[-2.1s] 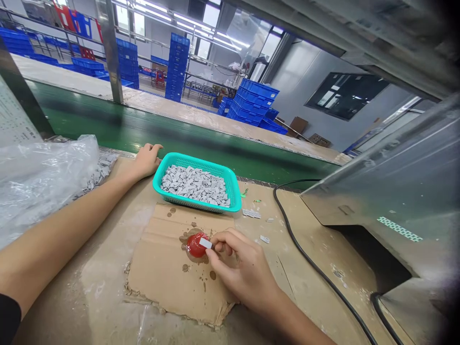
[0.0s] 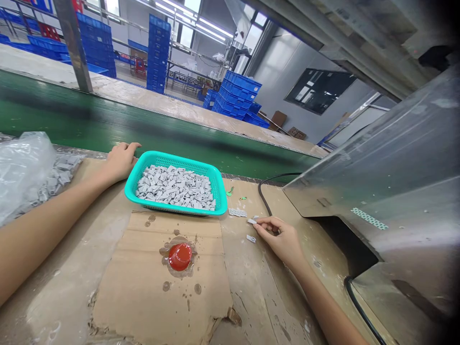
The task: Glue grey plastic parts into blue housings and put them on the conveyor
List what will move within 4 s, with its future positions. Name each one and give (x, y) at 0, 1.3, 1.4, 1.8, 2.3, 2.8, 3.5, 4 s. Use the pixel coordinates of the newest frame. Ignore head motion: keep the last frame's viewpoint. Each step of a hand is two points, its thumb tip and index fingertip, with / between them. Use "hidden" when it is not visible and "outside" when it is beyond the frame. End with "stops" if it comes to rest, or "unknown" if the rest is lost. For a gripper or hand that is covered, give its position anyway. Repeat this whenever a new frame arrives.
small grey plastic part: hidden hidden (212, 183) (218, 198) (216, 206) (213, 211) (189, 250) (192, 244)
left hand: (137, 155)/(139, 145) (187, 152)/(194, 148) (214, 177)/(219, 184) (222, 208)/(224, 193) (218, 215)/(224, 203) (214, 222)/(219, 205) (172, 170)/(180, 165) (173, 170)/(179, 165)
right hand: (255, 223)/(256, 224) (217, 179)/(206, 184) (229, 190)/(213, 196) (231, 202)/(222, 202) (223, 212)/(220, 205) (218, 215)/(214, 213) (200, 249)/(193, 255) (203, 245)/(197, 249)

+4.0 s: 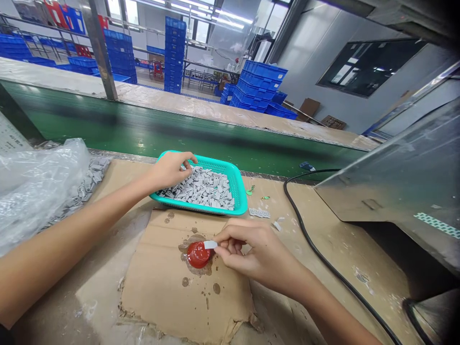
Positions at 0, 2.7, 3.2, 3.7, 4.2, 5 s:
small grey plastic part: (211, 244) hidden (217, 233) (237, 213) (272, 178) (247, 202)
blue housing with grey tip: (307, 167) (307, 167) (307, 167) (292, 125) (263, 175) (267, 200)

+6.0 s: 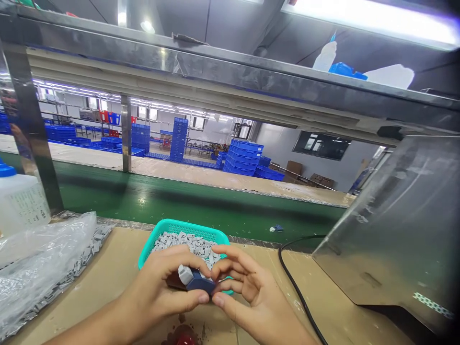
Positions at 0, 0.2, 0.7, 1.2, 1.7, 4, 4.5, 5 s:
blue housing with grey tip: (198, 282) (196, 273) (163, 213) (158, 195) (76, 200) (76, 200) (76, 200) hidden
blue housing with grey tip: (276, 229) (276, 229) (276, 229) (276, 229) (276, 229) (201, 217) (178, 245) (179, 274)
small grey plastic part: hidden hidden hidden hidden (211, 274) hidden hidden (199, 325)
left hand: (207, 293)/(212, 283) (211, 287)/(211, 276) (161, 212)/(171, 211) (159, 200)/(158, 203) (179, 224)/(180, 225) (212, 212)/(212, 210) (186, 251)/(193, 239) (184, 283)/(195, 257)
right hand: (214, 294)/(208, 250) (207, 290)/(204, 253) (211, 261)/(201, 250) (209, 255)/(201, 253) (216, 279)/(209, 278) unknown

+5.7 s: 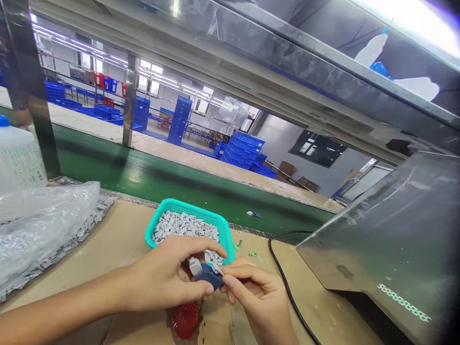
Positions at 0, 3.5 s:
small grey plastic part: (216, 268) (211, 284)
right hand: (223, 276)/(221, 276) (232, 298)/(239, 262)

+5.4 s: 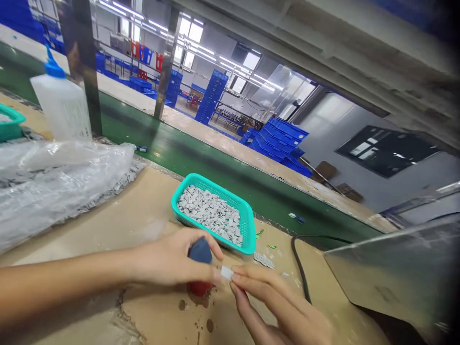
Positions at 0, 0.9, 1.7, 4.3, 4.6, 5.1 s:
blue housing with grey tip: (201, 252) (202, 242) (208, 254) (180, 151) stops
small grey plastic part: (227, 273) (214, 279) (240, 264) hidden hidden hidden
blue housing with grey tip: (297, 218) (297, 218) (297, 218) (224, 182) (215, 169) (209, 194)
small grey plastic part: hidden hidden hidden hidden (267, 248) (256, 260)
left hand: (223, 275)/(221, 261) (209, 249)/(212, 244) (207, 264)/(215, 256) (233, 180)/(232, 177) (226, 171)/(224, 170) (215, 187)/(216, 185)
right hand: (238, 291)/(229, 285) (226, 294)/(215, 290) (246, 280)/(241, 275) (245, 226)/(233, 224) (270, 245)/(261, 244) (259, 256)/(256, 258)

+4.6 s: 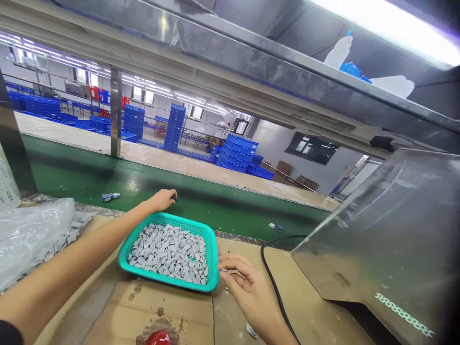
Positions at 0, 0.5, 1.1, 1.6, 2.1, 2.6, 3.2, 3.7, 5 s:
blue housing with grey tip: (174, 196) (147, 235) (151, 244) (159, 244) (160, 247) (162, 270) (163, 277) (163, 299) (177, 296)
small grey plastic part: (220, 272) (212, 290) (217, 288) (170, 336) (168, 338) (170, 334) (173, 321) (170, 299) (172, 305)
left hand: (182, 197)/(182, 196) (145, 230)/(151, 225) (150, 242)/(158, 237) (150, 254)/(159, 239) (152, 261)/(161, 242) (159, 292)/(161, 257) (159, 291)/(169, 276) (155, 307)/(161, 297) (173, 292)/(177, 271)
right hand: (221, 268)/(215, 269) (212, 285)/(213, 287) (211, 293)/(214, 289) (174, 343)/(166, 337) outside (173, 340)/(165, 333) (173, 331)/(166, 329) (171, 302)/(170, 298) (171, 319)/(175, 306)

